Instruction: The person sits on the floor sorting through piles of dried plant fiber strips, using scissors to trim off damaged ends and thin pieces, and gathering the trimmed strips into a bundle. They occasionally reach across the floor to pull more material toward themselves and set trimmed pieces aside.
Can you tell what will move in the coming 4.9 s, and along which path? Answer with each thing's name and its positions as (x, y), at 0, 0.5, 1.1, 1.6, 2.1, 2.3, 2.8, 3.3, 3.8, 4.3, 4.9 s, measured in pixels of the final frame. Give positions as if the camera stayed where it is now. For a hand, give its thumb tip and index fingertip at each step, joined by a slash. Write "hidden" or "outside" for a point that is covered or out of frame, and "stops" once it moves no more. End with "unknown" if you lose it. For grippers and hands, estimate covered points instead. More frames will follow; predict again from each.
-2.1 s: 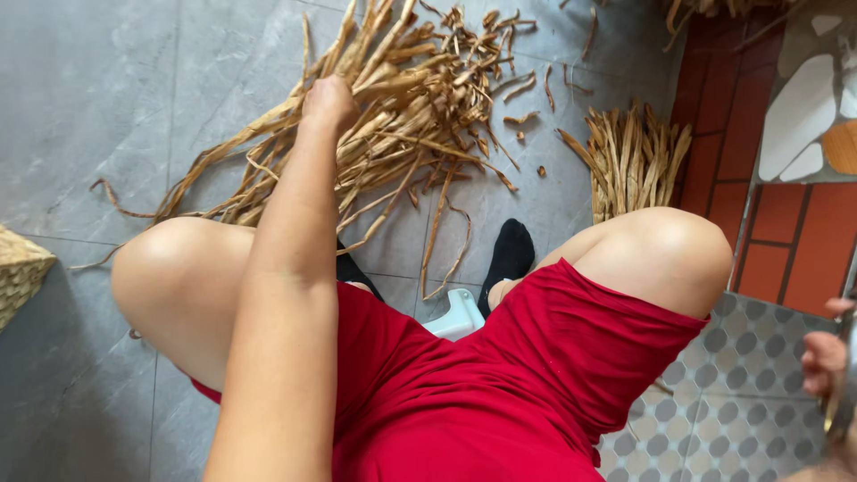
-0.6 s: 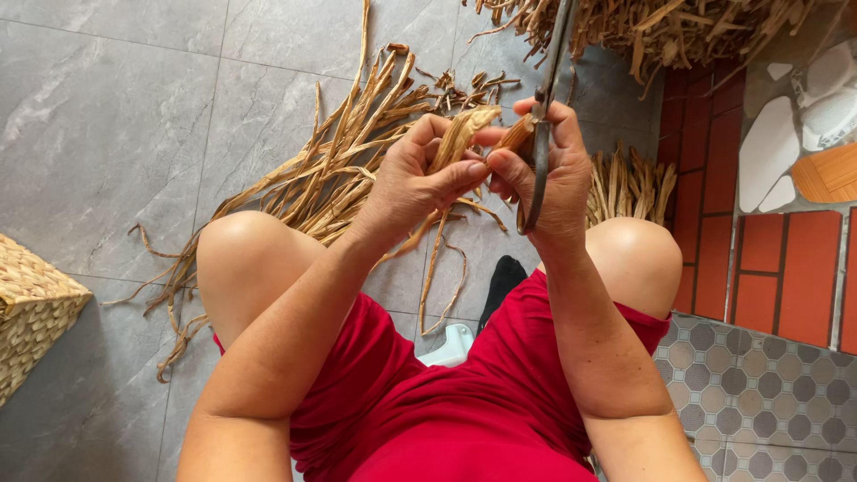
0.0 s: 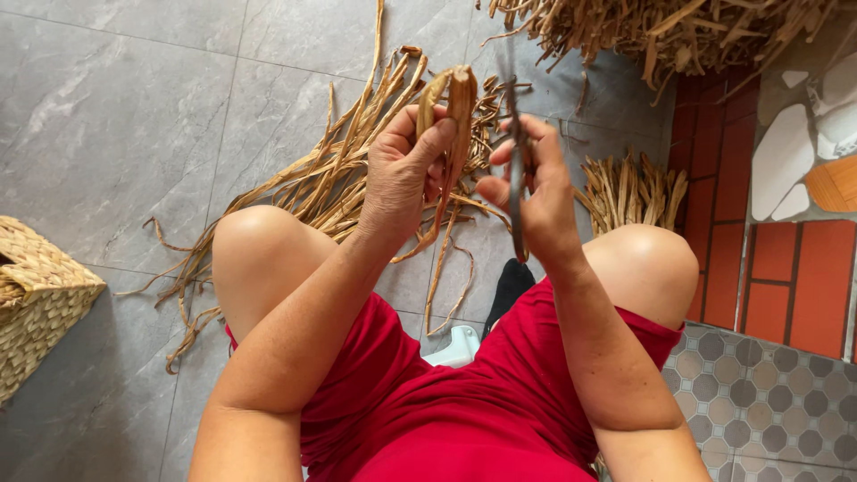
metal scissors: (516, 154) (486, 154) (514, 148) (559, 137) (588, 116) (573, 119) (497, 155) (487, 148) (485, 151) (486, 148) (526, 130)
small bunch of dried fiber strips: (453, 141) (452, 142) (455, 140) (491, 154) (494, 158) (489, 157) (454, 141) (455, 143) (448, 149) (450, 148) (471, 137)
left hand: (444, 124)/(444, 123) (444, 120)/(444, 122) (453, 128)/(454, 125) (499, 168)/(493, 109) (485, 165)/(496, 164) (487, 161)/(490, 153) (450, 120)/(455, 110) (454, 124)/(453, 120) (453, 118)/(455, 113) (451, 123)/(458, 113) (468, 129)/(481, 119)
right hand: (480, 186)/(512, 123) (452, 203)/(485, 141) (478, 175)/(496, 147) (496, 159)/(537, 129) (525, 145)/(558, 106) (514, 142)/(551, 109) (457, 197)/(500, 135) (443, 191)/(495, 137) (452, 187)/(483, 147) (443, 194)/(496, 145) (475, 166)/(504, 131)

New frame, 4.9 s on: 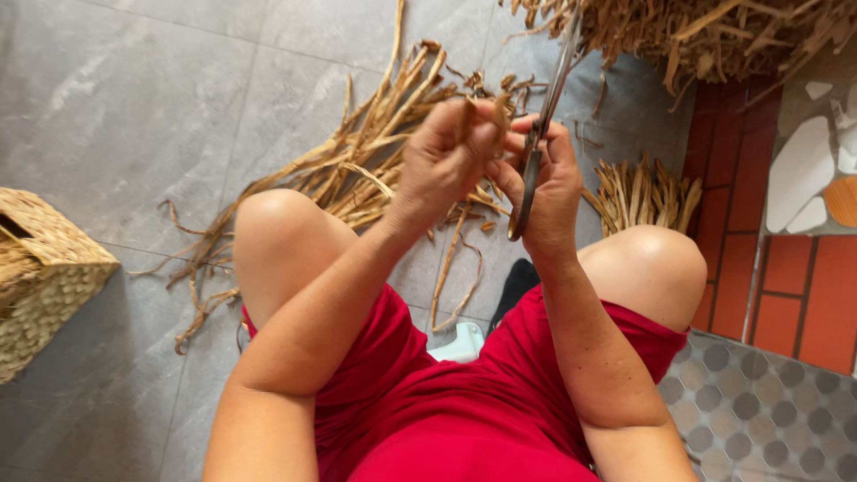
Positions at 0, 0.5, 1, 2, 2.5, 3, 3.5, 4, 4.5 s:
metal scissors: (541, 130) (553, 122) (807, 169) (646, 144) (577, 165) (553, 159) (565, 155) (562, 153) (576, 144)
small bunch of dried fiber strips: (485, 134) (525, 137) (627, 125) (422, 129) (339, 143) (432, 97) (436, 117) (386, 105) (425, 64)
left hand: (482, 126)/(496, 116) (532, 199)/(520, 112) (454, 133)/(452, 100) outside outside (425, 109)/(447, 105) (423, 130)/(442, 128) (364, 119)/(393, 120) (412, 94)/(433, 102)
right hand: (488, 163)/(518, 130) (531, 142)/(556, 112) (810, 111)/outside (604, 168)/(624, 145) (548, 184)/(580, 145) (529, 199)/(539, 151) (542, 184)/(544, 158) (565, 181)/(541, 153) (534, 169)/(551, 139)

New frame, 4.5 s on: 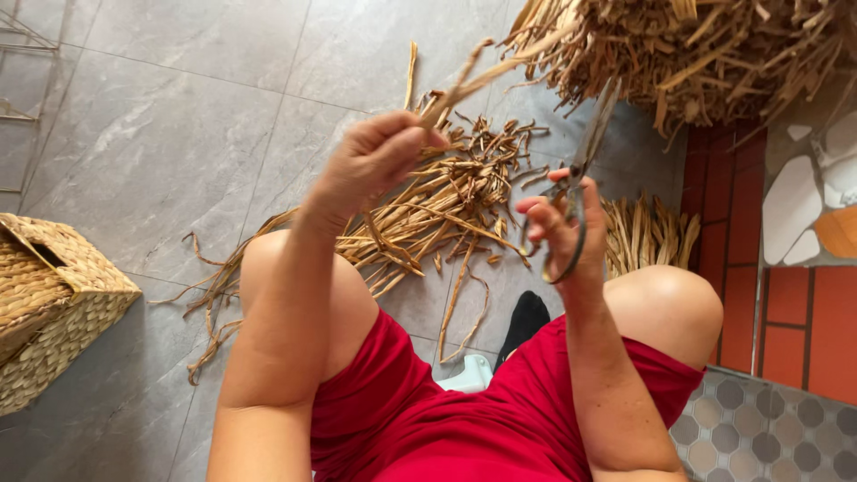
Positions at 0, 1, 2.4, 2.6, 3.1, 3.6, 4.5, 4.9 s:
metal scissors: (576, 181) (738, 233) outside outside outside (780, 457) (525, 166) (577, 157)
small bunch of dried fiber strips: (435, 110) (612, 211) (771, 481) hidden hidden hidden hidden hidden
thick bunch of dried fiber strips: hidden hidden hidden (371, 177) (393, 186) (377, 156) (512, 140) (553, 142)
left hand: (424, 136)/(443, 143) (495, 210)/(500, 201) (356, 157)/(353, 148) (368, 179)/(366, 173) (388, 189)/(384, 186) (394, 153)/(377, 149) (475, 203)/(477, 187) (437, 201)/(413, 165)
right hand: (537, 203)/(552, 176) (678, 214)/(734, 186) outside outside outside (744, 476)/(758, 442) (488, 148)/(499, 133) (520, 177)/(540, 138)

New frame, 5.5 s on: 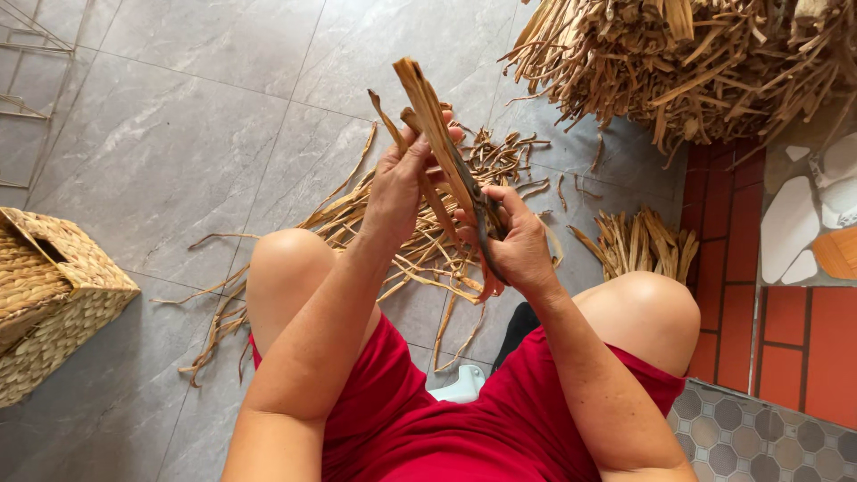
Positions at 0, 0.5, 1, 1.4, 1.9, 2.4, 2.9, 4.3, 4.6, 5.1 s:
metal scissors: (479, 208) (471, 207) (537, 189) (540, 181) (578, 169) (539, 176) (583, 168) (546, 189) (510, 201) (493, 205)
thick bunch of dried fiber strips: (449, 161) (444, 178) (445, 195) (466, 214) (451, 208) (470, 224) (459, 211) (459, 220) (446, 204) (453, 211)
left hand: (423, 129)/(444, 113) (441, 140)/(446, 125) (434, 141)/(462, 125) (498, 208)/(507, 184) (479, 184)/(501, 158) (487, 195)/(508, 153) (486, 198)/(500, 197) (483, 185)/(488, 180) (457, 159)/(466, 153) (464, 166)/(470, 166)
right hand: (463, 229)/(474, 195) (459, 244)/(485, 206) (503, 219)/(527, 191) (504, 204)/(530, 179) (528, 192)/(552, 168) (503, 203)/(525, 176) (538, 191)/(562, 154) (506, 208)/(544, 152) (478, 245)/(511, 186) (461, 244)/(495, 191)

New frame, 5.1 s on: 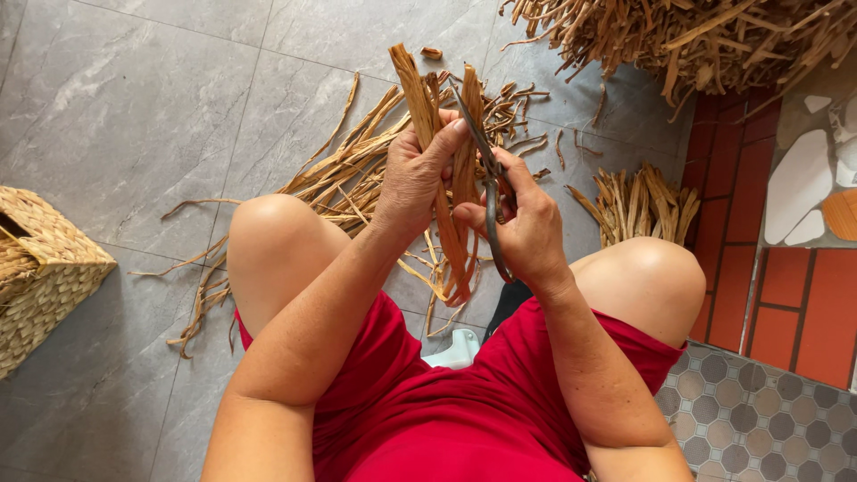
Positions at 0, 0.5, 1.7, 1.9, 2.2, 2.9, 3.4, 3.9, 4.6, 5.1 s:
metal scissors: (487, 167) (492, 167) (543, 149) (556, 137) (569, 128) (516, 152) (496, 158) (532, 152) (535, 162) (515, 167)
thick bunch of dried fiber strips: (445, 174) (449, 174) (490, 157) (502, 154) (467, 184) (453, 158) (450, 161) (456, 159) (454, 150) (453, 140)
left hand: (456, 124)/(462, 124) (462, 123)/(464, 125) (503, 165)/(495, 137) (514, 183)/(500, 132) (488, 148)/(495, 131) (476, 134)/(483, 123) (473, 129)/(475, 127) (479, 132)/(484, 132) (489, 138)/(460, 132) (478, 143)/(456, 129)
right hand: (454, 211)/(489, 152) (460, 200)/(483, 163) (489, 168)/(532, 135) (504, 157)/(541, 124) (517, 164)/(535, 123) (475, 188)/(507, 141) (463, 193)/(492, 155) (491, 175)/(511, 153) (498, 199)/(530, 151) (489, 208)/(525, 163)

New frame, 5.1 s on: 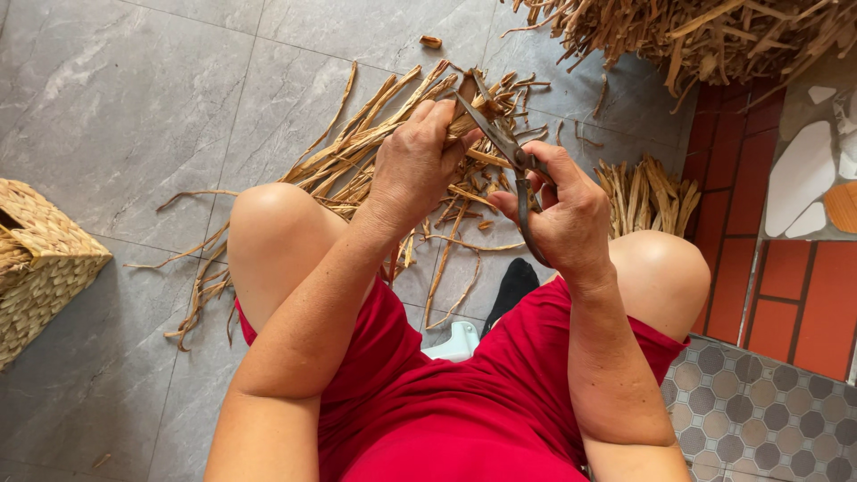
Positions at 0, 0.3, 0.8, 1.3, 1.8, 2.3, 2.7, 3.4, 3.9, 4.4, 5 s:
metal scissors: (516, 158) (531, 162) (539, 175) (533, 179) (541, 134) (788, 174) (824, 163) (572, 195) (444, 186) (468, 199) (502, 185)
thick bunch of dried fiber strips: (453, 131) (450, 130) (446, 162) (450, 166) (492, 155) (610, 121) (617, 82) (353, 45) (370, 67) (332, 48) (322, 59)
left hand: (478, 134)/(456, 119) (478, 128)/(457, 117) (484, 178)/(473, 143) (480, 185)/(466, 149) (502, 175)/(489, 84) (456, 135)/(455, 126) (448, 107)/(455, 118) (271, 48)/(292, 37) (286, 59)/(309, 50) (207, 53)/(225, 43) (193, 61)/(202, 48)
right hand: (489, 200)/(526, 154) (496, 196)/(521, 157) (519, 221)/(540, 162) (517, 222)/(534, 176) (487, 184)/(526, 131) (793, 111)/(792, 116) outside (554, 191)/(557, 156) (443, 200)/(429, 187) (476, 215)/(454, 196) (506, 196)/(481, 184)

